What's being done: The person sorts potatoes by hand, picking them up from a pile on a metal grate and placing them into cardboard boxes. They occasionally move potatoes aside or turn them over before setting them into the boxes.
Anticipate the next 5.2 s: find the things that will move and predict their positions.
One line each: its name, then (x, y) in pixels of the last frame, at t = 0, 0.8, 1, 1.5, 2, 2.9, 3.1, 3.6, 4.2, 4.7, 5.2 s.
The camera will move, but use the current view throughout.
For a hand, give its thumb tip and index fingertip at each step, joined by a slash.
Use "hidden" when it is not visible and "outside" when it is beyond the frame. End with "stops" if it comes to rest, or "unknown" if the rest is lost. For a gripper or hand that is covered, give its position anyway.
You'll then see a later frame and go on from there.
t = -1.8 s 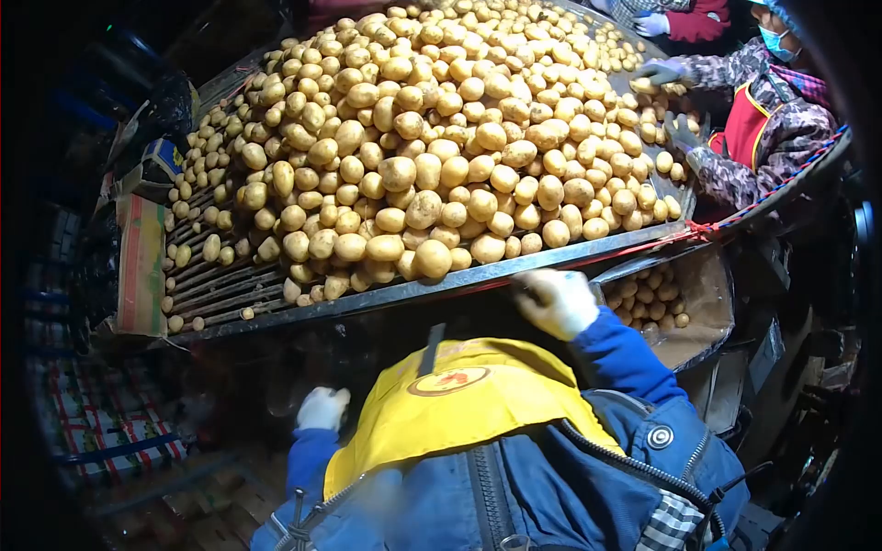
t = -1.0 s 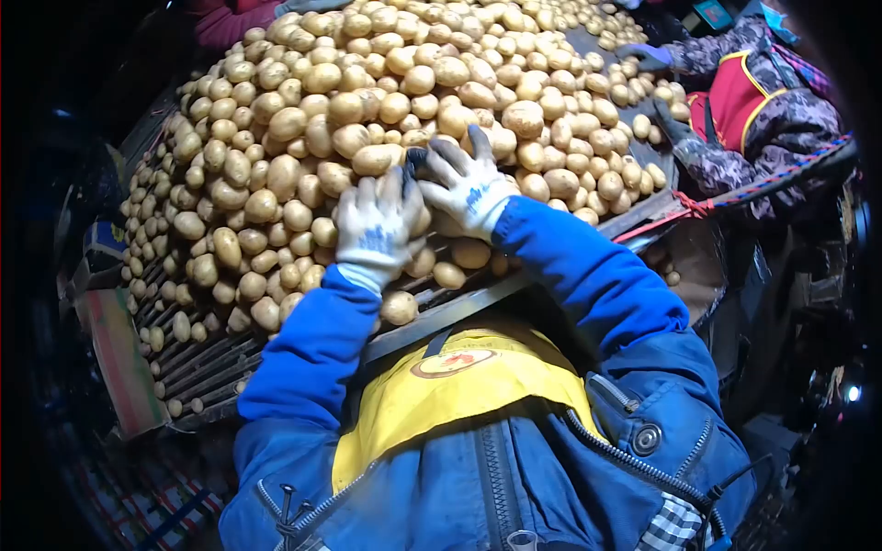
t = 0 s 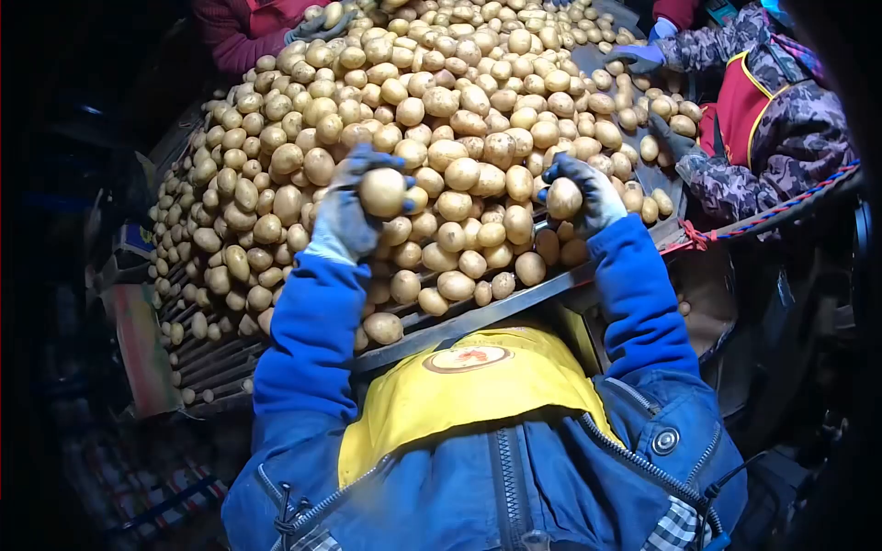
round yellow potato: (383, 191) (377, 205) (376, 209) (396, 199) (632, 374) hidden hidden hidden hidden hidden hidden
oval potato: (564, 198) hidden hidden hidden (650, 412) hidden hidden hidden hidden hidden hidden
large potato: hidden (466, 188) (405, 158) (419, 155) (664, 357) hidden hidden hidden hidden hidden hidden
large potato: (507, 147) (510, 140) (510, 138) (512, 132) (681, 371) hidden hidden hidden hidden hidden hidden
left hand: (374, 156)/(392, 159) (469, 207)/(467, 169) (393, 169)/(394, 143) (385, 159)/(405, 158) (661, 359)/(663, 342) (586, 339)/(601, 314) (495, 303)/(503, 282) (504, 199)/(506, 170) (543, 178)/(556, 150) (549, 193)/(550, 163) (523, 245)/(546, 203)
right hand: (564, 157)/(553, 156) (542, 165)/(521, 143) (520, 154)/(505, 135) (512, 144)/(522, 140) (676, 393)/(681, 355) (594, 351)/(578, 325) (521, 322)/(497, 291) (586, 221)/(601, 186) (595, 175)/(603, 149) (660, 198)/(625, 181) (686, 293)/(684, 264)

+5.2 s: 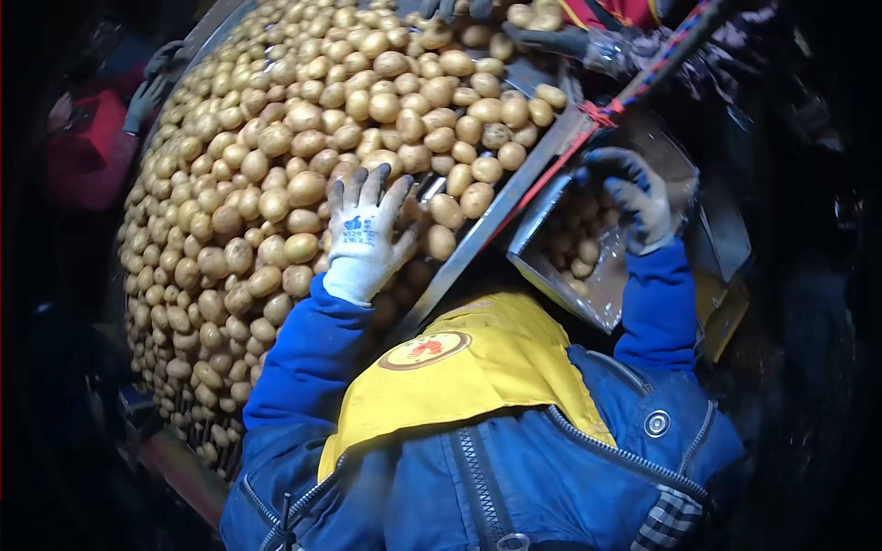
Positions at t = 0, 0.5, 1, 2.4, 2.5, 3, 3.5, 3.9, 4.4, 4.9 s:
round pale potato: hidden hidden hidden (388, 148) (351, 144) (295, 175) (315, 195) (554, 258) hidden hidden
oval potato: hidden hidden hidden (437, 137) (443, 100) (453, 85) (465, 70) (603, 277) hidden hidden
yellow potato: hidden hidden hidden hidden hidden hidden (432, 42) (598, 237) hidden hidden
left hand: (409, 230)/(406, 177) (371, 184)/(352, 152) (336, 170)/(323, 137) (398, 168)/(385, 123) (353, 156)/(350, 120) (262, 167)/(293, 139) (287, 181)/(316, 161) (567, 287)/(570, 236) (656, 297)/(653, 290) (412, 274)/(387, 228)
right hand: (611, 187)/(595, 155) (407, 161)/(380, 132) (440, 142)/(423, 107) (444, 152)/(433, 120) (435, 115)/(433, 91) (478, 82)/(458, 69) (417, 42)/(422, 33) (621, 231)/(581, 217) (691, 325)/(691, 323) (458, 256)/(427, 226)

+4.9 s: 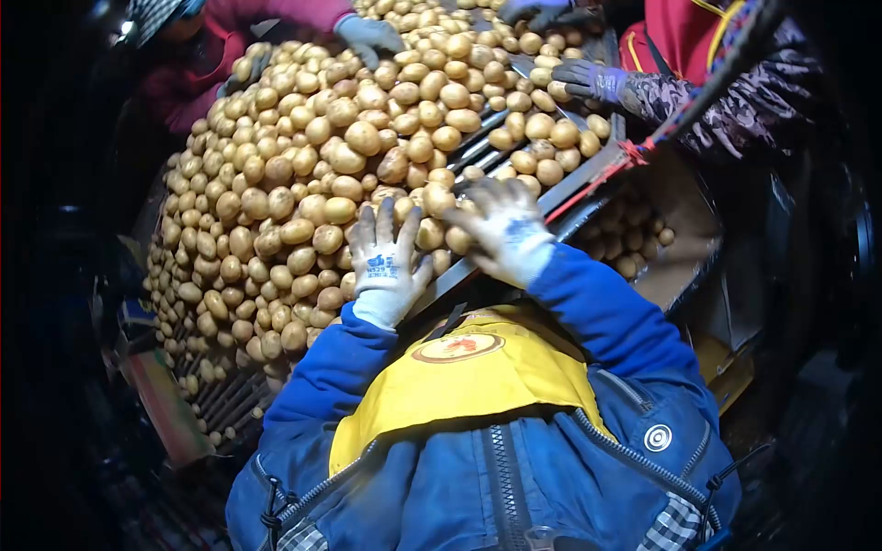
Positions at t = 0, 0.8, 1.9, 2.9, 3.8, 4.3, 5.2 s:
oval potato: hidden (532, 138) (688, 303) hidden hidden hidden hidden
round potato: hidden hidden (434, 221) (349, 230) hidden hidden hidden
left hand: (432, 257)/(420, 208) (399, 190)/(395, 163) (438, 172)/(444, 197) (359, 216)/(360, 203) (414, 216)/(412, 190) (413, 209)/(413, 191) (579, 207)/(603, 216)
right hand: (477, 249)/(456, 214) (520, 119)/(513, 117) (707, 284)/(692, 274) (467, 235)/(461, 203) (452, 232)/(453, 200) (441, 200)/(440, 188) (668, 249)/(650, 236)

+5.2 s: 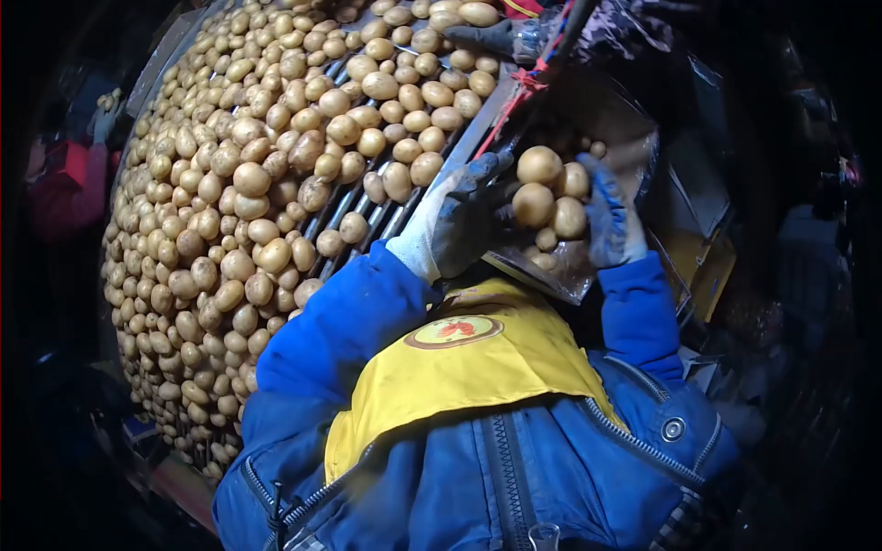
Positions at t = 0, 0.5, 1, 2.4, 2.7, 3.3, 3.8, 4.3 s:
round yellow potato: hidden hidden hidden (365, 86) (365, 97) (342, 178) (529, 193) (582, 200)
oval yellow potato: hidden hidden hidden hidden (394, 126) (372, 214) (522, 238) (576, 236)
oval potato: hidden hidden hidden (269, 208) (260, 200) (298, 209) (482, 204) (543, 202)
left hand: (478, 164)/(512, 160) (363, 246)/(357, 230) (327, 212)/(314, 185) (324, 218)/(324, 192) (316, 223)/(314, 206) (270, 219)/(279, 196) (420, 217)/(413, 176) (317, 211)/(299, 195)
right hand: (598, 168)/(575, 159) (420, 166)/(415, 124) (368, 254)/(345, 224) (370, 98)/(379, 83) (375, 84)/(353, 103) (368, 147)/(331, 172) (556, 181)/(495, 179) (609, 198)/(564, 188)

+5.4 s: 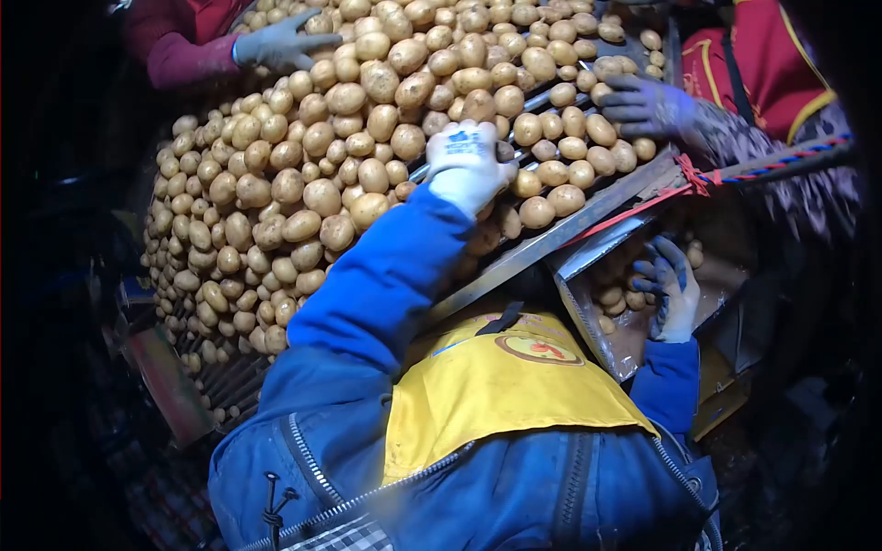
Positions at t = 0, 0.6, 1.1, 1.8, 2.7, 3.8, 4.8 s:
large oval potato: hidden hidden hidden hidden (319, 212) hidden (557, 221)
blemished brown potato: hidden hidden hidden hidden (406, 168) hidden (620, 344)
left hand: (509, 167)/(489, 150) (641, 293)/(668, 255) (602, 251)/(625, 221) (429, 263)/(413, 208) (305, 213)/(320, 190) (418, 213)/(411, 174) (552, 209)/(600, 225)
right hand: (662, 262)/(660, 242) (704, 397)/(716, 399) (697, 437)/(705, 439) (475, 247)/(461, 219) (430, 182)/(418, 156) (459, 180)/(452, 165) (632, 312)/(608, 266)

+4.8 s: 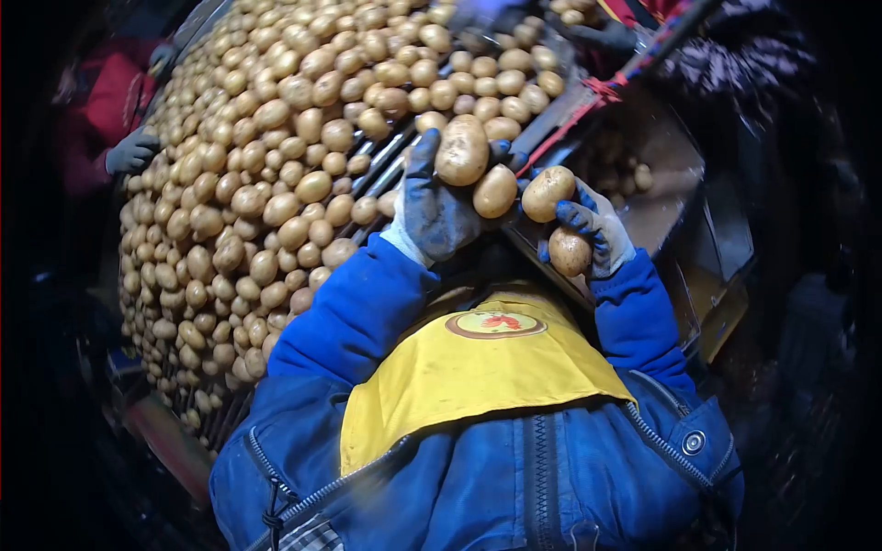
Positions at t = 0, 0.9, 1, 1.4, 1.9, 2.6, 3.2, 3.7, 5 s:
small brown potato: (495, 191) (562, 237) (557, 235) (551, 230) (452, 224) hidden hidden hidden hidden
blemished brown potato: (569, 251) (642, 263) (642, 255) (659, 268) hidden hidden hidden hidden hidden
left hand: (450, 138)/(505, 142) (569, 192)/(591, 214) (560, 190)/(584, 211) (549, 189)/(573, 203) (455, 187)/(471, 193) (346, 234)/(313, 198) (329, 125)/(311, 91) (340, 210)/(334, 176) (265, 134)/(271, 109)
right hand: (564, 209)/(533, 183) (674, 244)/(639, 224) (674, 250)/(641, 223) (646, 281)/(672, 244) (622, 252)/(621, 233) (425, 165)/(404, 150) (335, 88)/(315, 57) (436, 90)/(430, 57) (364, 49)/(358, 53)

